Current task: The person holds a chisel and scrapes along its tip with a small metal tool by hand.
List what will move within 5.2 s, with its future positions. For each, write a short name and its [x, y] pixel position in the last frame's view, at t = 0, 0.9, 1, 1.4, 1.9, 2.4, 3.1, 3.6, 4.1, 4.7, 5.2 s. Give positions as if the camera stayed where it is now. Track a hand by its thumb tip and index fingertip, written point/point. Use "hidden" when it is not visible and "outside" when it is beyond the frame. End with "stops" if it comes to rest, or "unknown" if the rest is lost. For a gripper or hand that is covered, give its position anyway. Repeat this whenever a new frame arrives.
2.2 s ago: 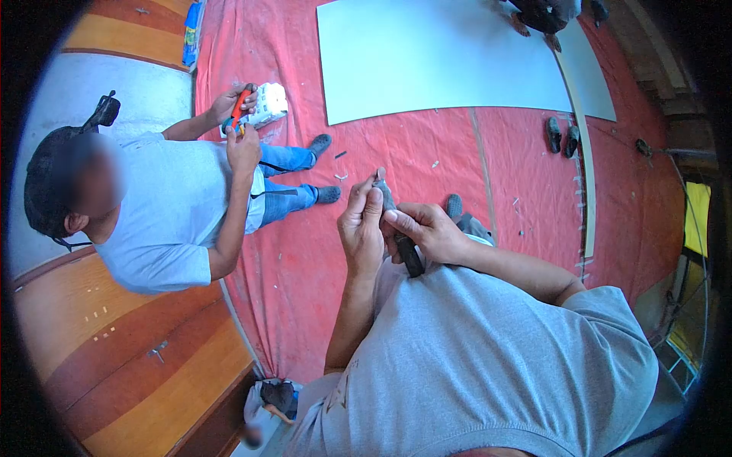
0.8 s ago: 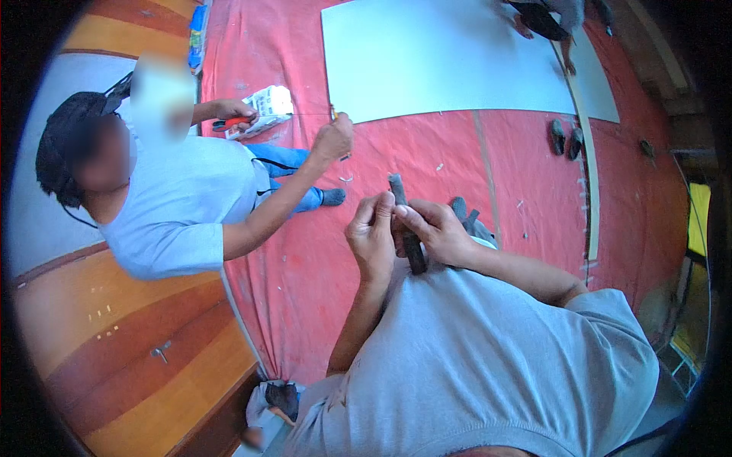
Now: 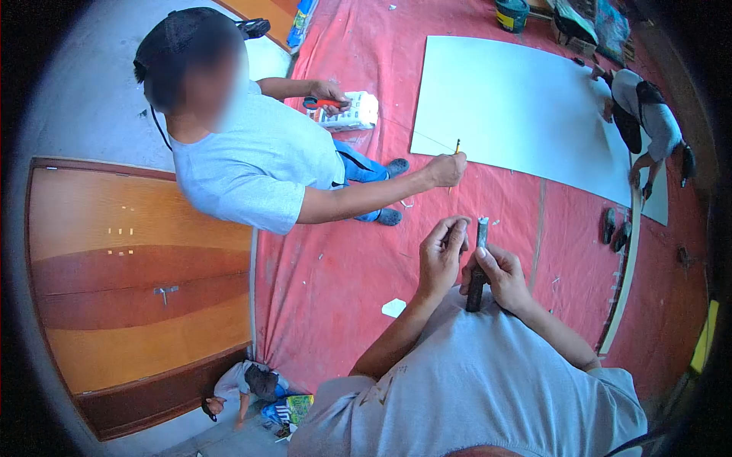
chisel with black handle: [479, 264] [471, 273] [470, 275] [472, 273] [471, 269] [463, 275] [502, 272] [489, 259] [490, 261] [499, 259] [498, 255]
small thin pointed tool: [463, 238] [454, 247] [453, 248] [455, 248] [450, 242] [403, 162] [432, 181] [454, 196] [472, 214] [486, 219] [490, 214]
left hand: [461, 225]/[467, 223] [452, 231]/[459, 232] [451, 233]/[458, 233] [451, 230]/[459, 232] [445, 223]/[454, 227] [397, 131]/[406, 135] [391, 98]/[375, 93] [447, 169]/[462, 169] [475, 201]/[484, 191] [489, 214]/[494, 198] [488, 215]/[495, 200]
right hand: [482, 248]/[471, 265] [474, 259]/[462, 276] [473, 260]/[461, 277] [474, 259]/[463, 275] [474, 256]/[463, 273] [464, 262]/[455, 282] [505, 258]/[492, 276] [490, 244]/[479, 267] [492, 247]/[479, 270] [504, 241]/[488, 261] [503, 237]/[484, 253]

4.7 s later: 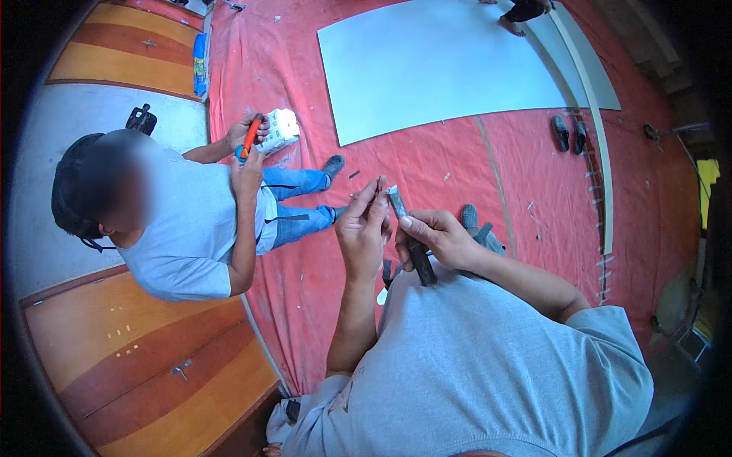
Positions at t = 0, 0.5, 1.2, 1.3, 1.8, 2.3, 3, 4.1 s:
left hand: [382, 197]/[383, 179] [382, 199]/[385, 180] [385, 197]/[385, 183] [386, 198]/[386, 183] [390, 200]/[388, 190] [382, 203]/[385, 190] [384, 211]/[389, 192] [396, 204]/[398, 199]

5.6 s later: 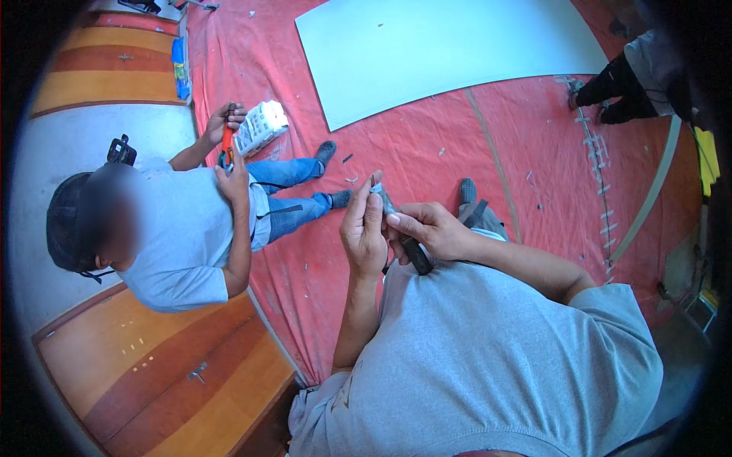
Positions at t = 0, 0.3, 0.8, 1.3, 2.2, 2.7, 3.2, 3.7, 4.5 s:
chisel with black handle: [400, 230] [404, 227] [408, 226] [411, 225] [415, 215] [413, 216] [412, 222] [410, 226] [418, 216]
small thin pointed tool: [374, 190] [377, 187] [382, 186] [385, 186] [384, 175] [387, 178] [384, 182] [386, 184] [388, 188]
left hand: [372, 197]/[375, 176] [376, 193]/[378, 174] [383, 193]/[385, 178] [386, 193]/[389, 183] [382, 180]/[384, 165] [384, 182]/[390, 167] [383, 188]/[389, 171] [385, 192]/[386, 173] [389, 192]/[397, 187]
right hand: [393, 216]/[391, 237] [397, 214]/[396, 236] [400, 214]/[398, 235] [404, 211]/[401, 233] [409, 197]/[404, 220] [408, 201]/[407, 225] [406, 207]/[401, 229] [404, 210]/[403, 235] [414, 198]/[402, 220]

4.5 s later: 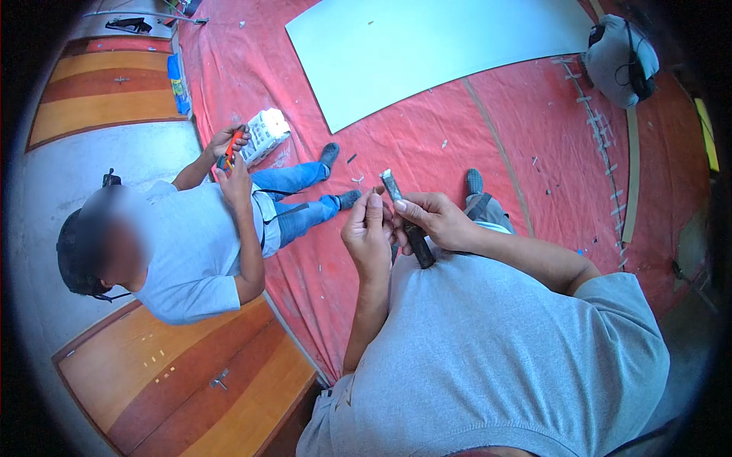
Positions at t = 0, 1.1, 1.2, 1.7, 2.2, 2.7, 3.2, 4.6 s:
chisel with black handle: [406, 219] [399, 225] [398, 225] [395, 225] [398, 228] [394, 238] [390, 238] [372, 242]
small thin pointed tool: [375, 192] [369, 189] [368, 192] [372, 197] [377, 215] [368, 222] [347, 226] [324, 216]
left hand: [376, 197]/[384, 190] [362, 194]/[369, 176] [361, 195]/[368, 176] [369, 195]/[370, 182] [373, 204]/[378, 198] [362, 212]/[366, 201] [336, 214]/[346, 207] [324, 216]/[323, 202]
right hand: [400, 201]/[391, 224] [391, 212]/[387, 232] [390, 211]/[387, 233] [386, 211]/[388, 233] [389, 214]/[389, 234] [387, 221]/[387, 242] [382, 225]/[385, 243] [361, 233]/[374, 251]

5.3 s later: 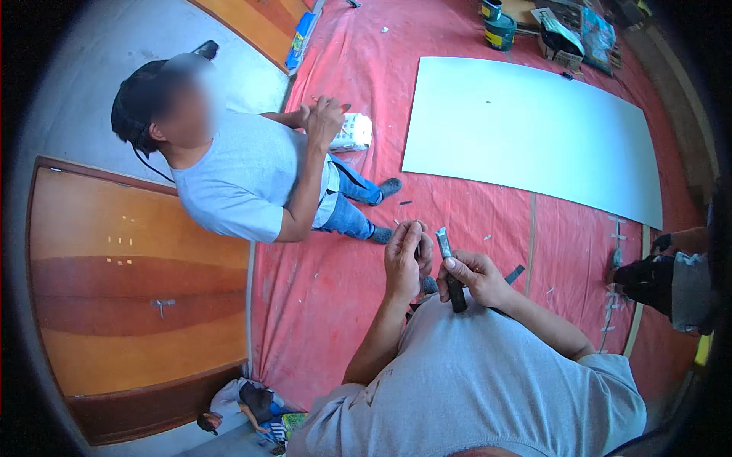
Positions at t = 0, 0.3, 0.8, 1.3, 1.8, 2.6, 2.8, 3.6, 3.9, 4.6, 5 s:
chisel with black handle: [451, 270] [447, 267] [445, 261] [447, 262] [449, 262] [453, 257] [457, 245] [453, 258] stops
small thin pointed tool: [419, 242] [416, 242] [412, 239] [418, 233] [429, 237] [434, 242] [437, 229] [435, 246] stops
left hand: [414, 225]/[423, 229] [409, 224]/[418, 225] [408, 221]/[412, 220] [411, 221]/[419, 216] [425, 222]/[432, 215] [435, 231]/[440, 222] [436, 212]/[440, 200] [435, 230]/[440, 211] [436, 230]/[441, 211] [433, 223]/[440, 206] [434, 223]/[441, 207]
right hand: [450, 259]/[444, 281] [446, 257]/[442, 279] [443, 259]/[440, 276] [445, 255]/[439, 275] [449, 252]/[441, 273] [454, 246]/[440, 266] [456, 236]/[446, 257] [454, 248]/[440, 268] stops

